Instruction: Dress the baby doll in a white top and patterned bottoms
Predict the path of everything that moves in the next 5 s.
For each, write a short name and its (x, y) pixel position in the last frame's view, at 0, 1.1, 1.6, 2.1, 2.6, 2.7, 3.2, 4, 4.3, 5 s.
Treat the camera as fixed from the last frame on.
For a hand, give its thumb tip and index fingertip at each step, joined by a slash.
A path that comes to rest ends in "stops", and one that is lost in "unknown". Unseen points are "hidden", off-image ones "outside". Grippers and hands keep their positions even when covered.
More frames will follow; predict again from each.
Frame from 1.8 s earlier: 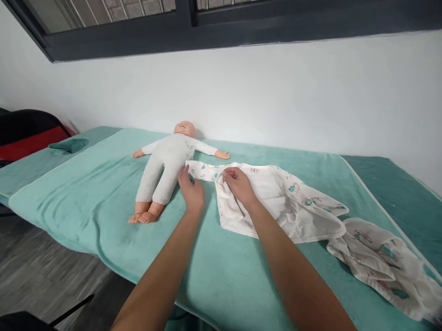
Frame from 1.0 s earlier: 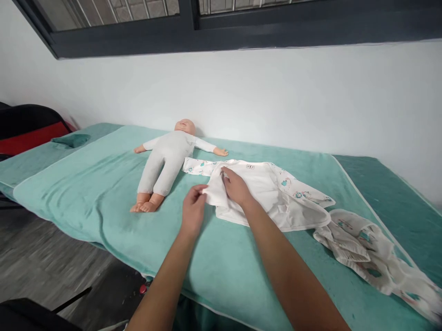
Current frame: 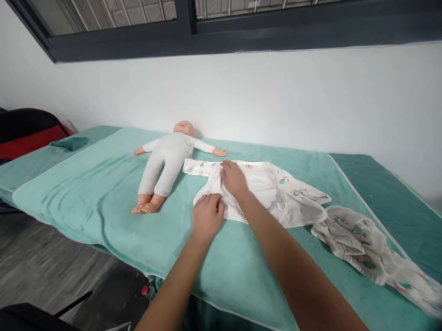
right hand: (224, 170)/(219, 164) (216, 162)/(214, 160) (207, 187)/(211, 173) (272, 194)/(265, 185) (302, 200)/(303, 194) (297, 199)/(297, 190) (316, 188)/(310, 193) (329, 184)/(334, 181) (321, 180)/(324, 181) (319, 185)/(319, 194)

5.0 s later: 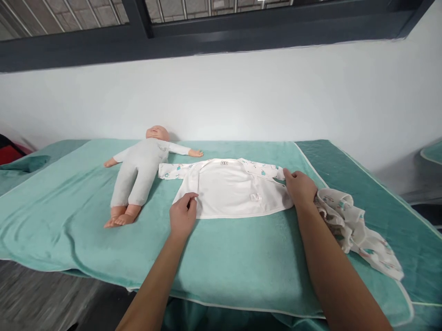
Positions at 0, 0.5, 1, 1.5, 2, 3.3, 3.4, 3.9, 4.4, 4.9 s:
right hand: (285, 171)/(287, 179) (289, 170)/(292, 175) (296, 169)/(300, 162) (279, 172)/(278, 168) (256, 166)/(257, 170) (248, 167)/(248, 158) (251, 163)/(250, 158) (252, 162)/(258, 164) (254, 161)/(254, 161) (244, 163)/(246, 164)

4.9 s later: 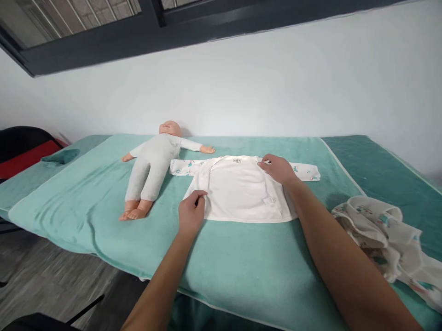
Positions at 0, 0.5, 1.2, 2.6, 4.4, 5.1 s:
baby doll: (156, 155) (156, 155) (156, 155) (156, 155) (154, 156) (185, 155)
left hand: (201, 198)/(206, 194) (201, 197)/(207, 194) (200, 197)/(207, 194) (195, 198)/(202, 194) (142, 157)/(146, 156) (181, 156)/(185, 150)
right hand: (260, 161)/(262, 163) (265, 159)/(267, 159) (282, 174)/(285, 175) (262, 191)/(265, 174) (168, 130)/(181, 129) unknown

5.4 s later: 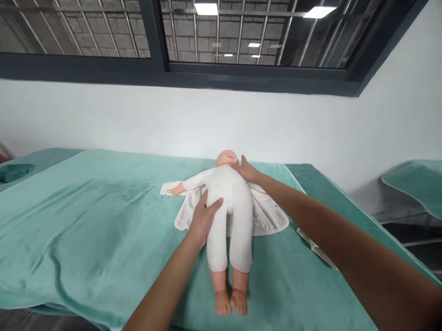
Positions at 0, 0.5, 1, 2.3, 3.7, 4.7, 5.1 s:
baby doll: (229, 195) (231, 202) (239, 193) (243, 196) (224, 200) stops
white baby top: (260, 211) (260, 211) (214, 221) (211, 214) (210, 197) (210, 194) (214, 196)
left hand: (221, 198)/(215, 187) (209, 204)/(209, 201) (210, 200)/(213, 195) (190, 185)/(191, 189) (218, 168)/(216, 171) (204, 214)/(200, 214) (211, 213)/(214, 218)
right hand: (228, 164)/(244, 155) (198, 182)/(197, 175) (198, 185)/(199, 182) (208, 175)/(207, 174) (236, 189)/(239, 189) stops

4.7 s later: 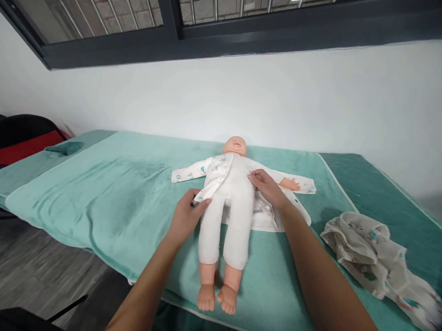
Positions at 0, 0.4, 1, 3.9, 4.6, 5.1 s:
baby doll: (233, 187) (233, 187) (233, 187) (230, 176) (228, 185) (228, 185)
white baby top: (218, 178) (220, 181) (219, 184) (263, 191) (234, 179) (228, 178)
left hand: (209, 198)/(206, 198) (213, 198)/(218, 204) (184, 179)/(181, 168) (267, 170)/(266, 164) (222, 155)/(228, 155) (204, 199)/(209, 190)
right hand: (249, 175)/(251, 178) (249, 175)/(251, 178) (249, 175)/(250, 178) (285, 158)/(275, 159) (242, 196)/(235, 185) (232, 202)/(231, 203)

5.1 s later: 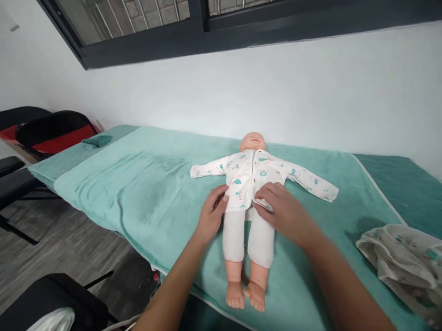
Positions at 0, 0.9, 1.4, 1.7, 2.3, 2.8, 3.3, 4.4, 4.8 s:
baby doll: (251, 184) (251, 184) (253, 187) (259, 178) stops
white baby top: (252, 177) (254, 181) (254, 182) (260, 172) stops
patterned baby bottoms: (407, 264) (407, 264) (407, 264) (407, 264) (407, 264) (407, 264) outside hidden hidden
left hand: (227, 197)/(232, 188) (220, 184)/(222, 187) (229, 171)/(234, 175) (239, 165)/(243, 163) (211, 166)/(207, 162) (213, 167)/(206, 157) (246, 206)/(254, 197) (234, 167)/(243, 153) (211, 151)/(231, 129)
right hand: (257, 203)/(256, 204) (276, 224)/(277, 231) (274, 177)/(271, 178) (282, 173)/(276, 171) (318, 180)/(318, 177) (303, 193)/(306, 188) (375, 254)/(374, 247) unknown

